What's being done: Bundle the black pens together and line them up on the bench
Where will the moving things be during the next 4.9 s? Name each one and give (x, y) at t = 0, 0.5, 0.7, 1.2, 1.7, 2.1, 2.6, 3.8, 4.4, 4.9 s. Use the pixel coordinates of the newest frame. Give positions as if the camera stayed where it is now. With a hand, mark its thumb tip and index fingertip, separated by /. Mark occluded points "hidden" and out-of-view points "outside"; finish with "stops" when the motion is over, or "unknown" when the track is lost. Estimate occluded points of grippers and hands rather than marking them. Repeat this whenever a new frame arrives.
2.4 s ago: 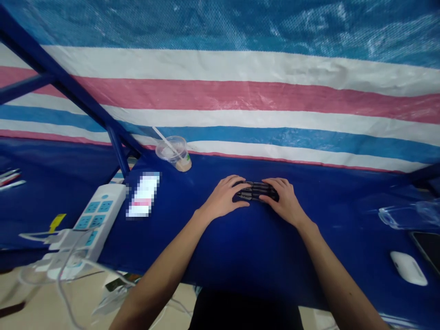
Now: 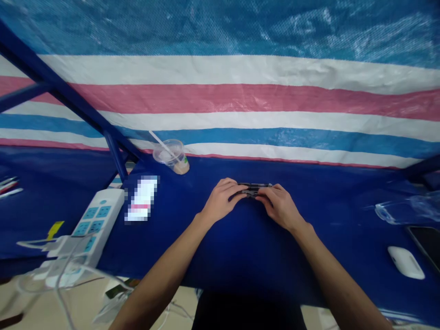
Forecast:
left hand: (246, 195)/(249, 189) (245, 193)/(244, 195) (244, 192)/(240, 199) (242, 190)/(234, 204) (242, 192)/(247, 189) (247, 195)/(246, 189) (247, 196)/(249, 190) (248, 197)/(249, 197) (249, 200)/(250, 198) (246, 195)/(246, 192)

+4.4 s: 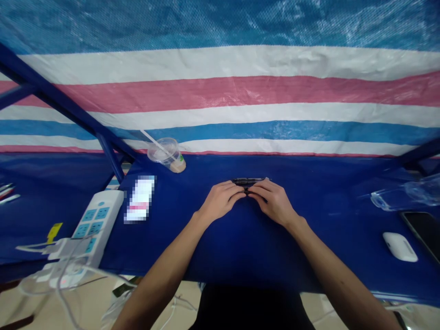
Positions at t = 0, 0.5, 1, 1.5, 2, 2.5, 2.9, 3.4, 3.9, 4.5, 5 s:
left hand: (245, 195)/(246, 193) (242, 190)/(242, 187) (245, 194)/(246, 190) (248, 198)/(247, 190) (242, 189)/(242, 189) (240, 186)/(241, 188) (242, 189)/(242, 186) (241, 189)/(242, 187) (242, 190)/(241, 190) (235, 181)/(236, 182) (236, 183)/(237, 183)
right hand: (252, 193)/(247, 191) (259, 187)/(254, 186) (254, 191)/(250, 187) (249, 194)/(243, 194) (254, 188)/(252, 189) (256, 187)/(253, 188) (257, 186)/(255, 188) (256, 187)/(255, 188) (255, 188)/(253, 190) (276, 171)/(261, 178) (281, 166)/(266, 179)

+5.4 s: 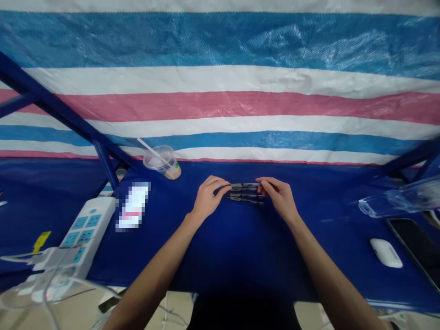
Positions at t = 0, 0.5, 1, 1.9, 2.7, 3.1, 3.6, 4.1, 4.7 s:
left hand: (231, 187)/(231, 185) (231, 181)/(232, 182) (239, 202)/(239, 185) (237, 203)/(238, 184) (238, 202)/(238, 198) (239, 205)/(236, 199) (237, 195)/(239, 192) stops
right hand: (262, 181)/(257, 182) (257, 178)/(255, 181) (254, 188)/(253, 183) (245, 202)/(246, 199) (244, 201)/(241, 202) (246, 198)/(242, 198) stops

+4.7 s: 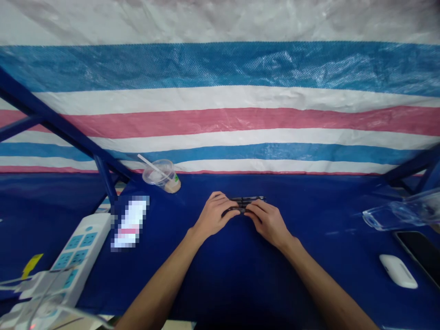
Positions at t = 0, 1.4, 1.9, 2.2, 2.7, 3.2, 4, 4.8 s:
left hand: (240, 211)/(238, 209) (238, 210)/(240, 207) (240, 211)/(240, 209) (236, 207)/(236, 214) (232, 201)/(233, 200) (240, 211)/(241, 210) stops
right hand: (247, 212)/(243, 210) (249, 210)/(245, 208) (250, 210)/(246, 207) (251, 209)/(247, 207) (262, 200)/(258, 199) (251, 209)/(248, 208) stops

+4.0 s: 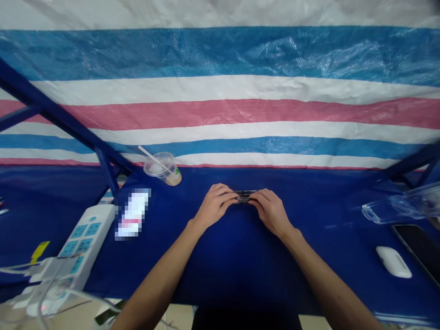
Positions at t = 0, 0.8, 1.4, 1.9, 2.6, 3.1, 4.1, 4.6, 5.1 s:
left hand: (237, 200)/(240, 197) (238, 201)/(239, 200) (239, 201)/(239, 200) (235, 195)/(234, 194) (235, 196)/(235, 194) (234, 185)/(233, 182) (232, 190)/(236, 184) (238, 204)/(239, 197) (239, 201)/(240, 197)
right hand: (251, 200)/(248, 200) (251, 201)/(250, 202) (251, 201)/(250, 201) (256, 195)/(255, 194) (277, 180)/(261, 190) (261, 179)/(257, 178) (248, 204)/(249, 201) (255, 201)/(251, 202) (253, 203)/(248, 199)

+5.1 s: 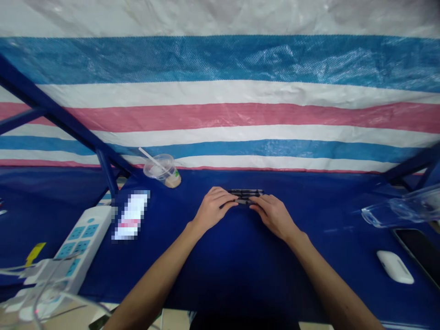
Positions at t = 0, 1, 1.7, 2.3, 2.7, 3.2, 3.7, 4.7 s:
right hand: (252, 206)/(247, 202) (253, 205)/(250, 203) (253, 207)/(249, 204) (253, 208)/(248, 205) (252, 208)/(248, 205) (253, 208)/(248, 205) (252, 208)/(247, 205) (262, 199)/(257, 197)

